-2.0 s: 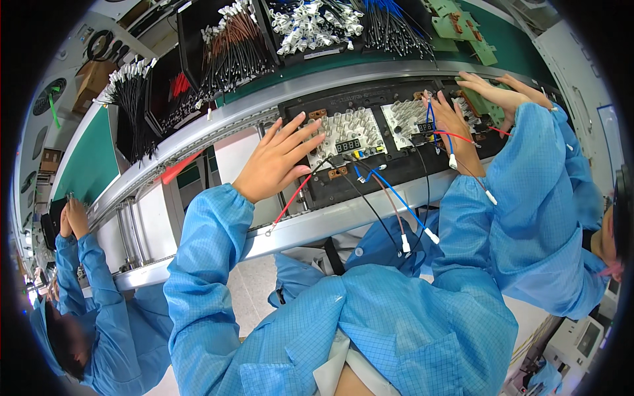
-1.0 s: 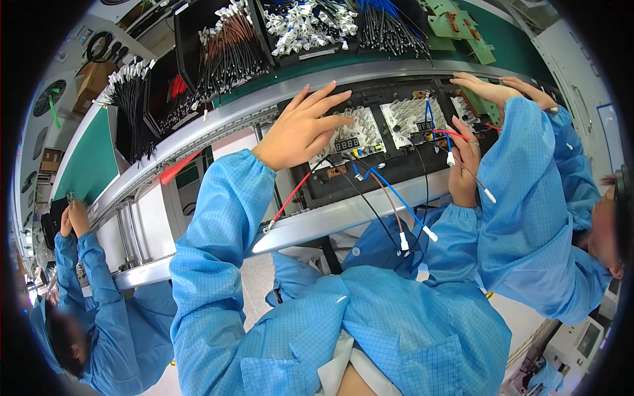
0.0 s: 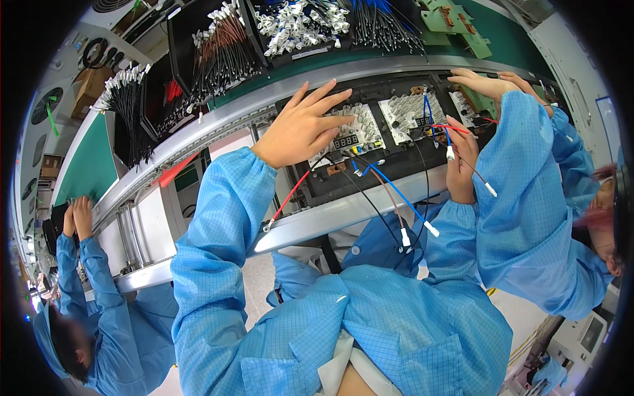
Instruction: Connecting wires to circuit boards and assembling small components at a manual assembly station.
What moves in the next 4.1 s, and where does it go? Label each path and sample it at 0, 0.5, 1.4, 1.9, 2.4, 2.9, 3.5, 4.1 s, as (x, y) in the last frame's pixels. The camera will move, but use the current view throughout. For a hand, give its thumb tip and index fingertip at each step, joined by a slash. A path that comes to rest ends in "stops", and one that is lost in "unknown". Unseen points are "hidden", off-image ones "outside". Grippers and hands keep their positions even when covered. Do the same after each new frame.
metal coil spring: hidden hidden hidden (350, 90) (344, 88) (318, 100) (248, 182) (277, 281)
left hand: (334, 130)/(351, 119) (335, 125)/(353, 113) (351, 114)/(349, 113) (344, 85)/(341, 82) (330, 85)/(329, 90) (279, 114)/(290, 106) (229, 209)/(235, 196) (258, 303)/(258, 269)
right hand: (455, 146)/(446, 127) (452, 146)/(445, 125) (452, 142)/(445, 124) (450, 142)/(442, 122) (448, 141)/(443, 123) (455, 144)/(449, 132) (447, 290)/(450, 287) (278, 299)/(295, 288)

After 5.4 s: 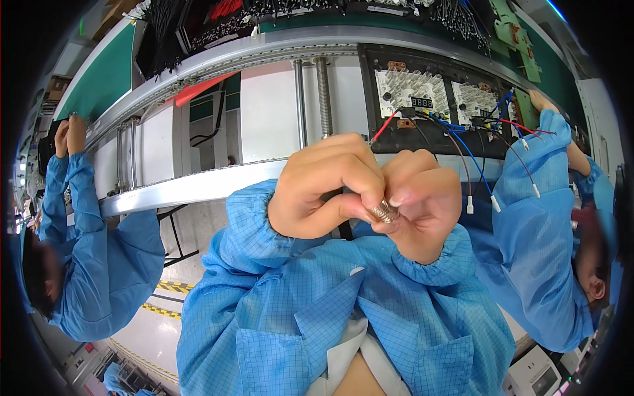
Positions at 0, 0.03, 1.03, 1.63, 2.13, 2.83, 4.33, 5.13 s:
metal coil spring: (384, 211) (384, 208) (371, 215) (362, 214) (361, 210) (347, 201) (307, 191) (282, 181)
left hand: (380, 219)/(370, 202) (379, 219)/(370, 203) (350, 226)/(350, 207) (347, 235)/(345, 207) (351, 248)/(345, 205) (340, 242)/(328, 191) (303, 204)/(318, 161) (265, 195)/(293, 129)
right hand: (366, 230)/(393, 194) (367, 231)/(395, 194) (352, 243)/(397, 215) (345, 235)/(379, 214) (349, 225)/(375, 213) (333, 226)/(361, 213) (366, 217)/(368, 216) (354, 223)/(347, 217)

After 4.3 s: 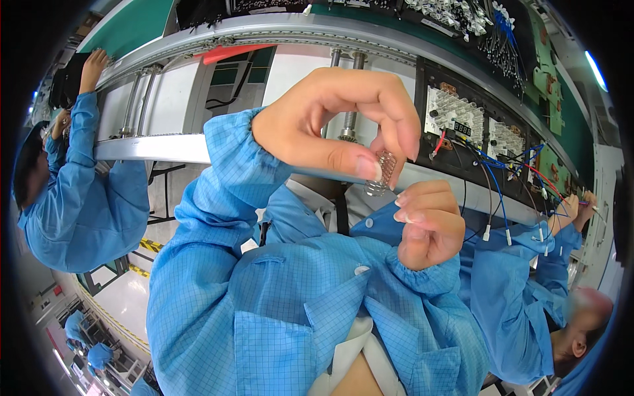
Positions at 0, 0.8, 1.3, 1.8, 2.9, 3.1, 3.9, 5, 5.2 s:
metal coil spring: (380, 173) (362, 154) hidden hidden hidden hidden hidden hidden hidden
left hand: (376, 187)/(397, 145) (341, 164)/(385, 103) (210, 54)/(236, 41) (139, 50)/(140, 50) (142, 101)/(141, 101) (142, 105)/(143, 103) (140, 103)/(142, 99) (111, 70)/(104, 73) (104, 55)/(102, 57)
right hand: (403, 214)/(413, 214) (394, 217)/(390, 209) (362, 189)/(355, 185) (371, 168)/(363, 164) (368, 197)/(359, 190) (368, 197)/(358, 189) (367, 199)/(356, 191) (362, 201)/(354, 179) (352, 197)/(346, 184)

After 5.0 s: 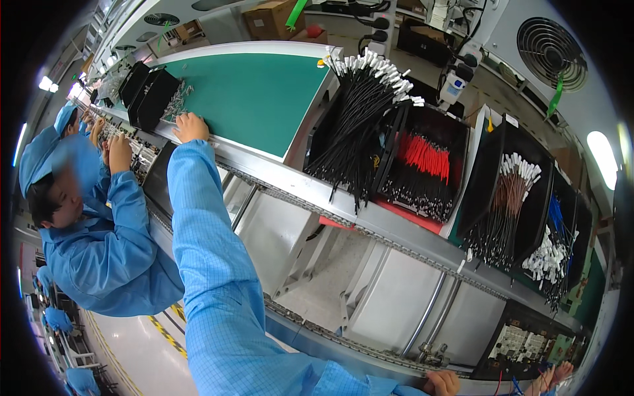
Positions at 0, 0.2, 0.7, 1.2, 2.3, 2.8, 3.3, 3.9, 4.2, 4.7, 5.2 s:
metal coil spring: hidden (188, 102) (412, 392) outside hidden (527, 329) hidden hidden hidden hidden hidden
left hand: (204, 118)/(195, 115) (203, 99)/(199, 98) (409, 394)/(414, 389) outside outside outside outside outside outside stops
right hand: (430, 383)/(434, 373) (426, 381)/(427, 375) (425, 381)/(429, 379) outside (543, 355)/(546, 352) (527, 333)/(529, 329) (522, 333)/(525, 331) stops

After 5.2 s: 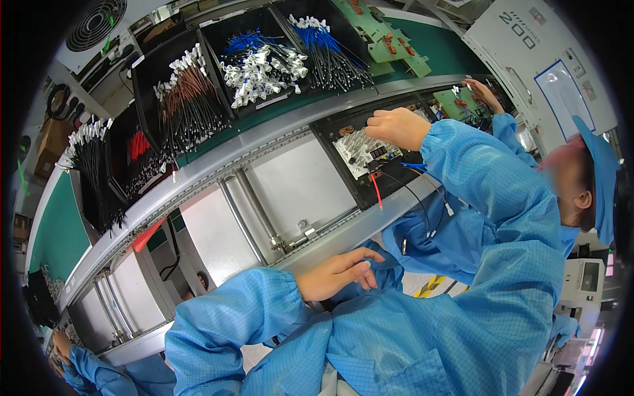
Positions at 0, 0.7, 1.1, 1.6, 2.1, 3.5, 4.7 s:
left hand: (368, 262)/(383, 262) (369, 269)/(380, 272) (332, 233)/(341, 239) (289, 208)/(304, 214) (299, 209)/(310, 216) (308, 197)/(319, 202) (209, 157)/(210, 148)
right hand: (381, 137)/(378, 133) (475, 168)/(487, 171) (330, 302)/(333, 299) (407, 110)/(409, 105) (391, 126)/(401, 125) (336, 71)/(320, 65) (140, 167)/(136, 168)

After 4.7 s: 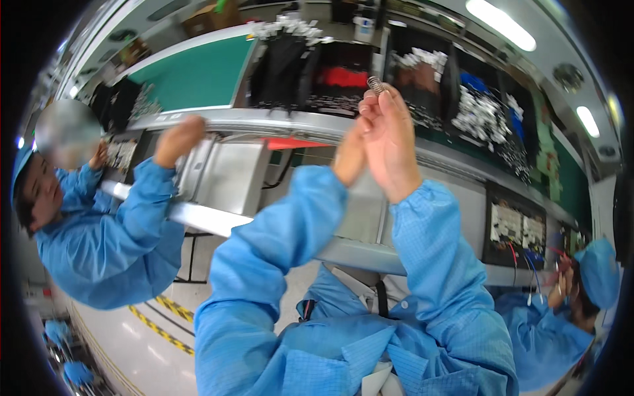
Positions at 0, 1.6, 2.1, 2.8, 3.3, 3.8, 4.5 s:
metal coil spring: (375, 85) (318, 98) (307, 102) (304, 108) (359, 144) hidden hidden
left hand: (408, 137)/(408, 131) (312, 84)/(318, 105) (310, 83)/(304, 104) (314, 88)/(299, 111) (362, 118)/(363, 130) (362, 145)/(366, 138) (207, 129)/(207, 127)
right hand: (402, 98)/(391, 94) (365, 145)/(344, 150) (362, 148)/(343, 153) unknown

